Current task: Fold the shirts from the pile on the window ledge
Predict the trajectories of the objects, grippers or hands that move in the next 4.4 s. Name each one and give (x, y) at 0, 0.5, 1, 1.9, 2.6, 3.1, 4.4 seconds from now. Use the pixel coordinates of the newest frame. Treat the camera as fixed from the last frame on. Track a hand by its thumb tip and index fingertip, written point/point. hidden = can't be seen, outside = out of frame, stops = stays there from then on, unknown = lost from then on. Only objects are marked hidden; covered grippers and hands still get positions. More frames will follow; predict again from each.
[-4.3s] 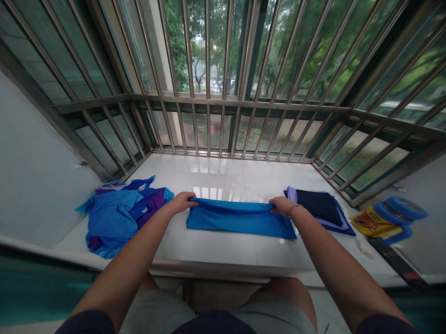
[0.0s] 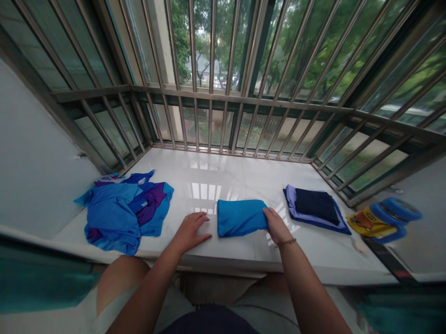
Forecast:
turquoise blue shirt: (242, 217) hidden hidden (325, 215) stops
blue Yantai Marathon T-shirt: (113, 216) (113, 216) (113, 216) (113, 210) (216, 291) (249, 282) (221, 230)
left hand: (208, 234)/(209, 221) (205, 229)/(206, 224) (204, 227)/(206, 225) (121, 213)/(116, 218) (174, 211)/(182, 231) (237, 281)/(234, 255) (129, 162)/(132, 161)

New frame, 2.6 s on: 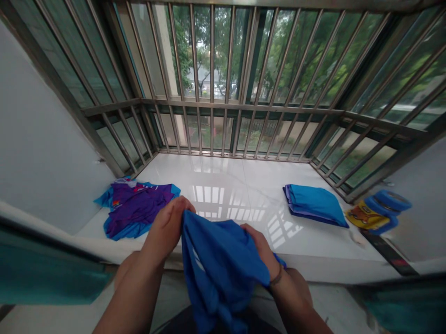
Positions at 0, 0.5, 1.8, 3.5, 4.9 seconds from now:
blue Yantai Marathon T-shirt: (222, 264) (250, 259) (224, 212) (301, 237) (256, 301)
left hand: (186, 198)/(192, 216) (240, 261)/(237, 241) (153, 159)/(153, 160) (231, 227)/(224, 228) unknown
right hand: (236, 240)/(233, 235) (252, 219)/(247, 219) (296, 198)/(297, 197) (434, 208)/(427, 197) (201, 324)/(197, 314)

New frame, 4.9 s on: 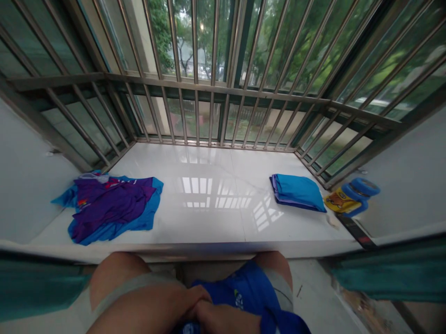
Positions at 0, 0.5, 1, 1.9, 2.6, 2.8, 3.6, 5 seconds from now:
blue Yantai Marathon T-shirt: (244, 295) (230, 264) (215, 232) (237, 199) (217, 211) (215, 213) stops

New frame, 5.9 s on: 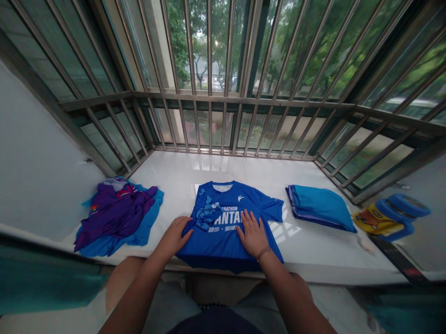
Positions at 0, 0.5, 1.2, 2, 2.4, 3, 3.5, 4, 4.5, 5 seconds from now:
left hand: (191, 229)/(194, 220) (181, 223)/(188, 218) (202, 198)/(199, 191) (195, 185)/(196, 184) (204, 198)/(203, 191) stops
right hand: (238, 227)/(241, 214) (238, 227)/(241, 214) (238, 227)/(241, 213) (238, 227)/(241, 214) (238, 227)/(240, 214) (275, 206)/(277, 208) (255, 204)/(253, 200) (267, 222)/(264, 219) (262, 216)/(257, 210) (248, 197)/(250, 190)

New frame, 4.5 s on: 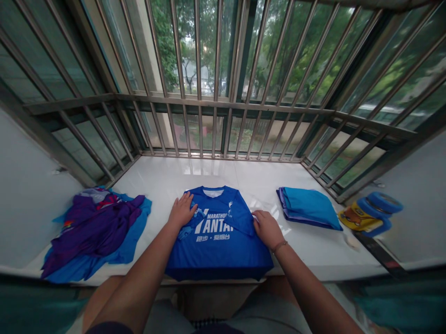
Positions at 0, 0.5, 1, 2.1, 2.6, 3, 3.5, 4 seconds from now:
left hand: (195, 204)/(192, 195) (195, 204)/(193, 195) (195, 204)/(193, 195) (195, 204)/(193, 195) (194, 199)/(193, 192) (206, 195)/(206, 188) (197, 189)/(195, 188) (188, 210)/(190, 208)
right hand: (254, 219)/(249, 214) (239, 201)/(241, 194) (246, 195)/(247, 196) (241, 207)/(243, 197) (239, 200)/(241, 193) (219, 197)/(220, 190) (232, 188)/(232, 189) (240, 206)/(238, 207)

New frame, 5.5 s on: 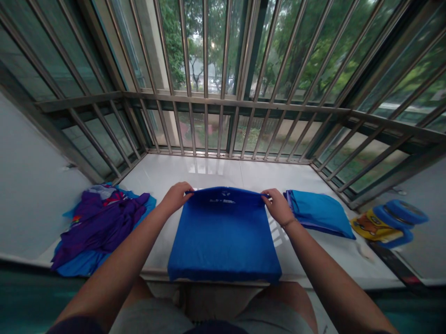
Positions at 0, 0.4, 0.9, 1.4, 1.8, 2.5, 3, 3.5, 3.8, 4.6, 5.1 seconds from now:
left hand: (192, 195)/(193, 194) (187, 234)/(192, 231) (214, 219)/(214, 209) (191, 207)/(191, 199) (194, 200)/(190, 197) (182, 231)/(185, 231) (209, 221)/(209, 209) (192, 231)/(196, 227) (194, 219)/(192, 224) (191, 222)/(192, 224) (192, 210)/(199, 209)
right hand: (264, 197)/(261, 196) (267, 236)/(263, 234) (233, 223)/(234, 208) (258, 214)/(258, 202) (259, 205)/(259, 203) (277, 236)/(266, 231) (237, 219)/(239, 206) (260, 235)/(256, 227) (264, 221)/(261, 221) (267, 229)/(263, 228) (271, 213)/(265, 211)

